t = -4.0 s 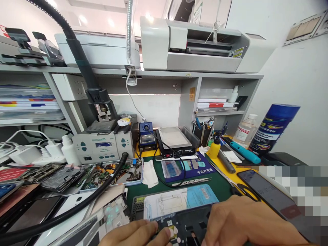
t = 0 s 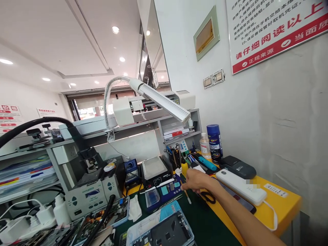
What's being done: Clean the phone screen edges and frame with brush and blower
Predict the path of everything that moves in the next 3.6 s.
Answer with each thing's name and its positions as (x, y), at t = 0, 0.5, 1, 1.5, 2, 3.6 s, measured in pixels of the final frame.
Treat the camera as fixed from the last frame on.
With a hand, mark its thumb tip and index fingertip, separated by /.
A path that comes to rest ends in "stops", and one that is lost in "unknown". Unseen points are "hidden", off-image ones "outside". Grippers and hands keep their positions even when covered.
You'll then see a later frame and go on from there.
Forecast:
opened blue phone frame: (165, 234) (156, 229) (146, 223) (133, 216) (132, 219) (127, 219)
yellow squeeze bottle with black nozzle: (184, 168) (184, 166) (174, 175) (168, 208) (166, 206) (172, 205)
right hand: (184, 184)/(185, 183) (183, 168)/(185, 163) (167, 179)/(166, 171) (166, 214)/(155, 206) (168, 208)/(153, 202) (165, 216)/(158, 211)

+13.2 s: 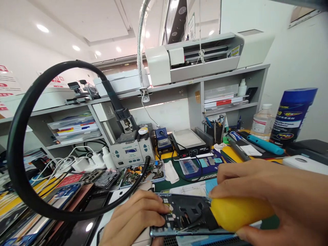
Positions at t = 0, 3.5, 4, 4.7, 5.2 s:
opened blue phone frame: hidden (196, 200) (206, 197) (205, 194) (198, 191)
slim gold-handled tool: hidden (251, 193) (244, 197) (245, 190) (248, 193)

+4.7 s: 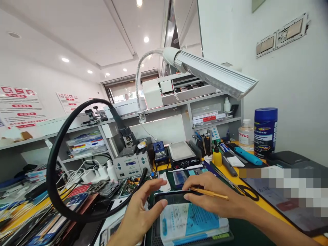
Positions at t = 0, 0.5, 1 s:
slim gold-handled tool: (208, 193) (210, 194) (218, 193)
left hand: (165, 197)/(165, 181) (171, 196)/(173, 193) (169, 202)/(175, 198)

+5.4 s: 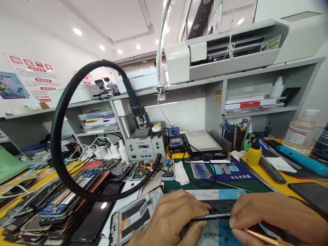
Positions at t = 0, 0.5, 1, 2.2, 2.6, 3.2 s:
opened blue phone frame: (218, 211) (219, 212) (222, 212) hidden (224, 215) (220, 213)
slim gold-handled tool: hidden (268, 245) outside (305, 235) (307, 237) (296, 230)

